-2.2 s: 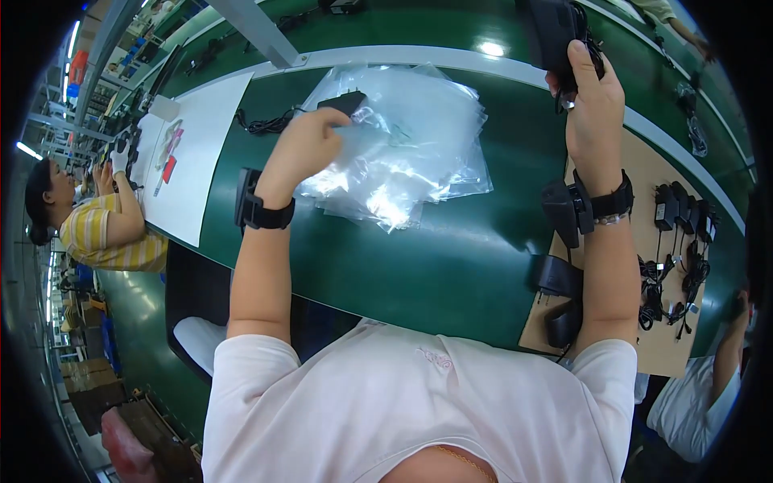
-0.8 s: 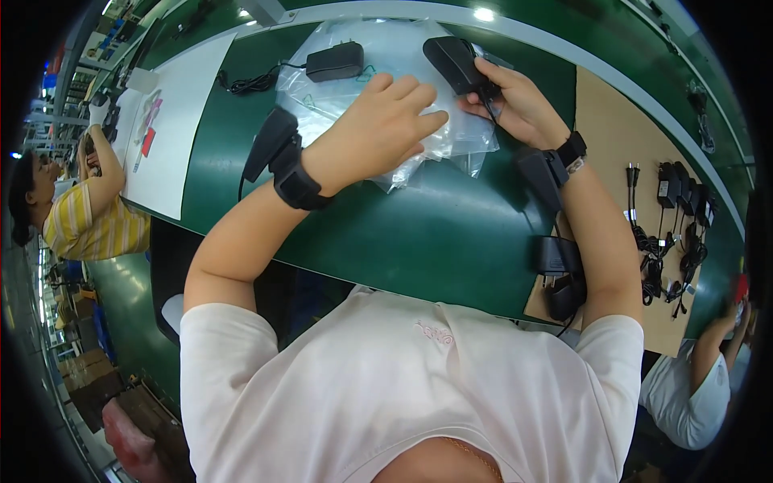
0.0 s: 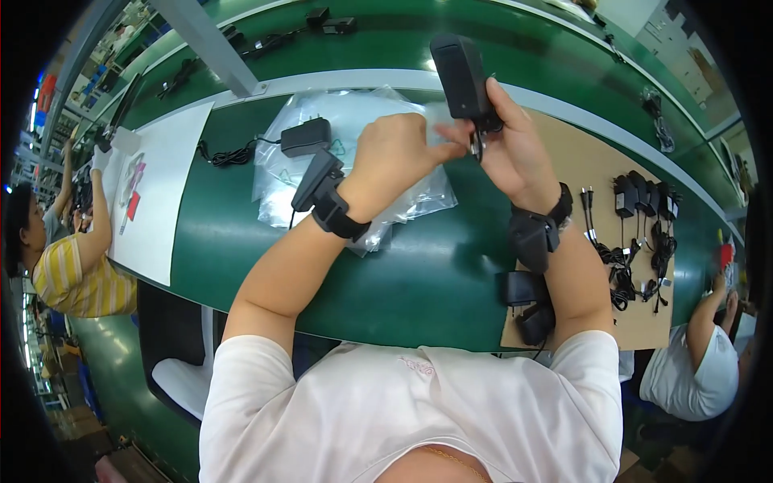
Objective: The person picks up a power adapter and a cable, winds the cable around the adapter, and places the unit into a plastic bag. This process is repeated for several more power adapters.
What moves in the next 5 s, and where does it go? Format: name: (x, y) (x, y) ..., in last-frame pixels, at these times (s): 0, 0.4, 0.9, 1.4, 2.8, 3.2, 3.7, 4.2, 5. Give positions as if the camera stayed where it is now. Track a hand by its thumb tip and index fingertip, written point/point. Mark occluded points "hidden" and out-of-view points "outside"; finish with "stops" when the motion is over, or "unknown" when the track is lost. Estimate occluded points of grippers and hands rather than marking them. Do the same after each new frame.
black power adapter with cable: (461, 78) (438, 107) (439, 78) (449, 28) (347, 67) (348, 70) (404, 92) (415, 99) (471, 70)
clear plastic bag: (429, 135) (413, 97) (432, 64) (465, 38) (391, 57) (403, 33) (435, 61) (419, 84) (467, 68)
left hand: (456, 150)/(410, 147) (402, 76)/(384, 111) (470, 127)/(435, 136) (505, 148)/(461, 151) (399, 76)/(392, 53) (396, 78)/(399, 60) (419, 87)/(408, 71) (394, 74)/(397, 84) (356, 65)/(361, 65)
right hand: (497, 80)/(466, 83) (450, 126)/(464, 82) (463, 92)/(454, 93) (449, 57)/(461, 30) (476, 58)/(471, 33) (494, 59)/(484, 25) (444, 85)/(435, 74) (447, 80)/(425, 86) (481, 60)/(471, 47)

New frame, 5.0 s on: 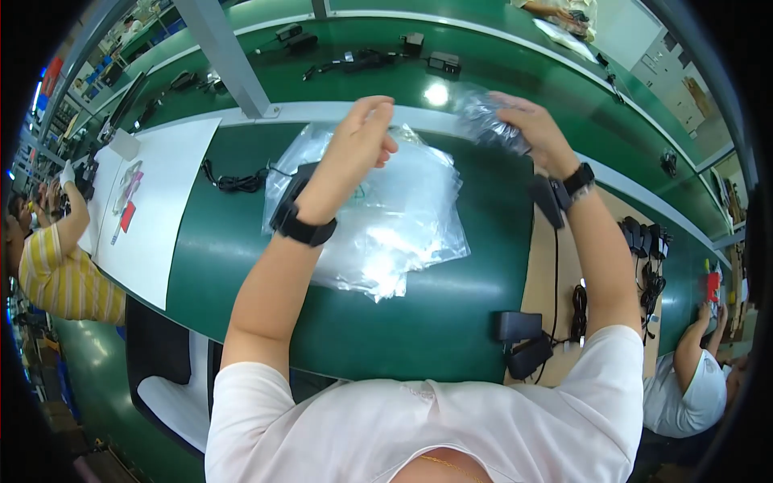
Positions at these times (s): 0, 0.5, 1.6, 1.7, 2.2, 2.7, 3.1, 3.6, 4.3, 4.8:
black power adapter with cable: (493, 121) (558, 112) stops
clear plastic bag: (489, 118) (558, 112) stops
black power adapter with cable: (413, 43) (424, 42) (392, 36) (371, 58) (311, 85) (360, 99) (349, 98) (385, 105) (318, 103) (324, 124)
left hand: (391, 112)/(392, 109) (193, 72)/(219, 59) (292, 68)/(340, 78) (364, 76)/(409, 103) (360, 80)/(320, 60) (423, 114)/(363, 73) (409, 106)/(348, 68) (428, 113)/(383, 77) (370, 99)/(313, 73) (384, 129)/(310, 95)
right hand: (502, 110)/(492, 95) (429, 57)/(429, 46) outside outside (473, 124)/(471, 96) (452, 103)/(447, 81) (424, 133)/(418, 110) (436, 121)/(426, 112) (393, 151)/(398, 118) (412, 128)/(409, 111)

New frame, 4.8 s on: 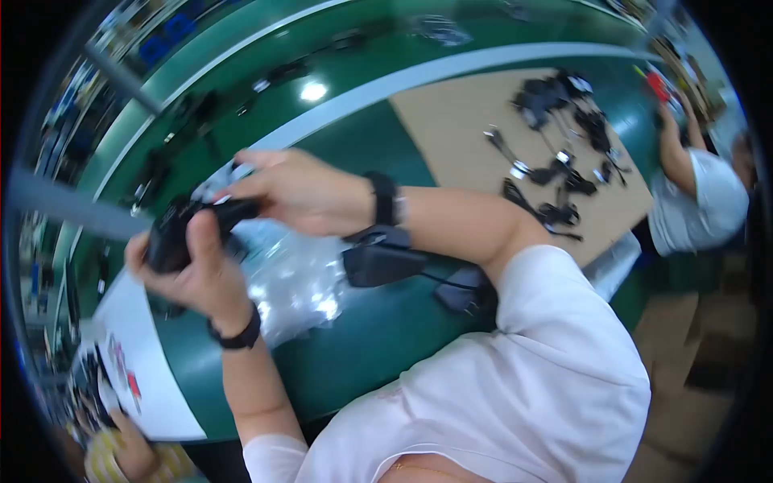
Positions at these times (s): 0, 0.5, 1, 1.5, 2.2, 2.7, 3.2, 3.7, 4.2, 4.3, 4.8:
black power adapter with cable: (179, 234) (219, 211) (400, 124) (437, 50) (428, 58) (429, 58) (408, 68) (328, 159) (364, 118) (361, 123) (359, 138)
clear plastic bag: hidden hidden hidden (285, 238) (276, 264) (275, 267) (272, 264) (300, 225) (311, 230) (316, 225) (328, 221)
left hand: (201, 216)/(143, 234) (249, 189)/(200, 192) (315, 271)/(282, 240) (308, 240)/(277, 224) (277, 307)/(269, 286) (256, 299)/(255, 303) (244, 285)/(236, 287) (328, 234)/(311, 257) (277, 229)/(286, 240) (262, 234)/(275, 242) (287, 222)/(295, 233)
right hand: (230, 187)/(235, 163) (253, 233)/(247, 195) (396, 114)/(388, 109) (460, 53)/(435, 60) (441, 63)/(423, 71) (444, 68)/(428, 71) (421, 79)/(408, 82) (349, 145)/(325, 170) (379, 115)/(353, 130) (378, 117)/(348, 128) (379, 135)/(347, 133)

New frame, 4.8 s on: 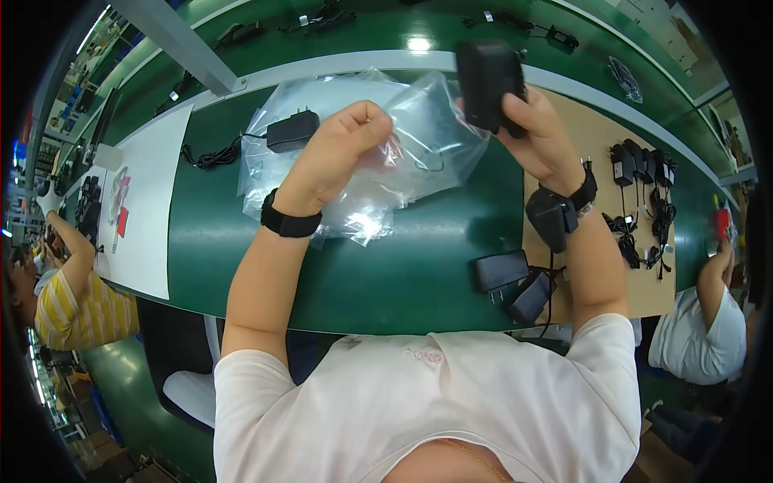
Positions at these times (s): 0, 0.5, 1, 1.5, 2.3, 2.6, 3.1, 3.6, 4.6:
black power adapter with cable: (489, 83) (512, 74) (498, 83) (560, 79) (499, 108) (471, 67) (498, 59) (460, 117) (478, 138)
clear plastic bag: (425, 135) (438, 99) (425, 129) (457, 119) (473, 156) (495, 145) (442, 107) (437, 87) (438, 83)
left hand: (384, 117)/(383, 132) (335, 90)/(382, 96) (398, 137)/(368, 79) (408, 139)/(416, 123) (470, 139)/(460, 109) (470, 140)/(463, 138) (459, 138)/(417, 144) (426, 76)/(408, 96) (446, 116)/(443, 113)
right hand: (512, 89)/(477, 75) (530, 70)/(507, 63) (516, 80)/(490, 75) (586, 98)/(530, 61) (537, 120)/(485, 91) (501, 92)/(472, 61) (530, 76)/(470, 62) (463, 145)/(478, 99) (460, 122)/(460, 124)

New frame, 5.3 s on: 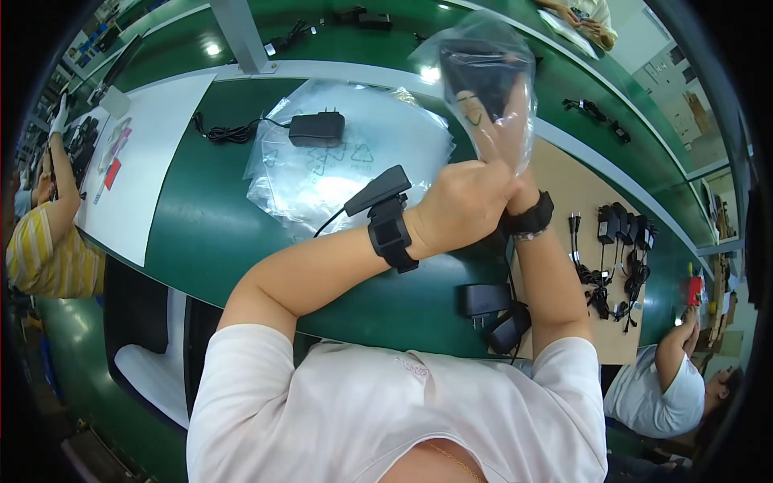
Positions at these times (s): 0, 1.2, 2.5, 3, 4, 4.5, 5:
black power adapter with cable: (481, 72) (425, 103) (490, 121) (447, 127) (461, 117) (459, 136) (505, 65)
clear plastic bag: (483, 85) (447, 116) (503, 115) (461, 112) (462, 114) (460, 130) (503, 62)
left hand: (519, 186)/(506, 185) (458, 122)/(459, 108) (460, 141)/(446, 89) (429, 118)/(423, 117) (432, 112)/(411, 124) (431, 105)/(408, 122) (328, 30)/(322, 28)
right hand: (467, 101)/(494, 73) (451, 131)/(450, 114) (479, 122)/(472, 105) (470, 106)/(443, 109) (502, 104)/(490, 100) (478, 103)/(453, 106) (507, 71)/(505, 64)

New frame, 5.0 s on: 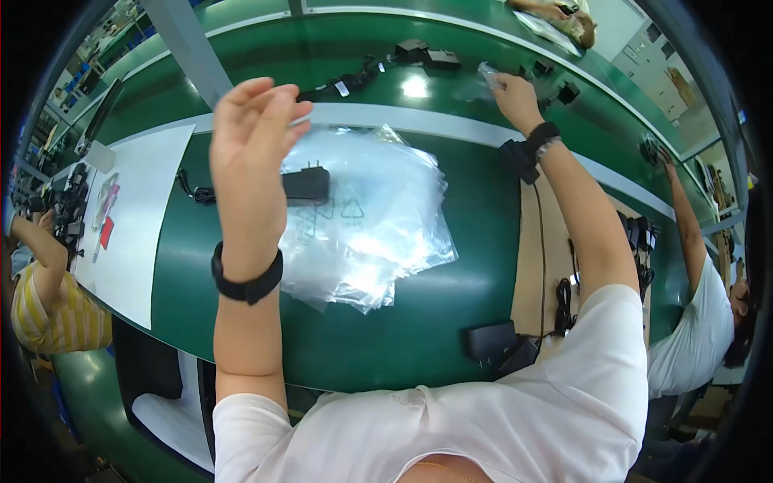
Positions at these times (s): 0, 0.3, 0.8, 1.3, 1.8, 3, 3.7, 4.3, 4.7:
black power adapter with cable: (486, 87) (492, 90) (503, 94) (513, 99) stops
clear plastic bag: (483, 83) (491, 87) (503, 93) (515, 100) stops
black power adapter with cable: (443, 59) (443, 59) (433, 58) (548, 0) (627, 161) (388, 161) (440, 158) (291, 124) (386, 242)
left hand: (285, 96)/(280, 88) (148, 126)/(154, 99) (99, 181)/(103, 134) (167, 133)/(169, 104) (438, 182)/(443, 154) (430, 124)/(419, 107) (451, 167)/(408, 121) (359, 117)/(304, 86) (437, 193)/(382, 143)
right hand: (488, 90)/(485, 81) (463, 83)/(471, 77) (437, 55)/(453, 51) outside (649, 187)/(633, 116) (438, 155)/(445, 76) (421, 199)/(448, 80) (422, 181)/(408, 138) (438, 121)/(398, 131)

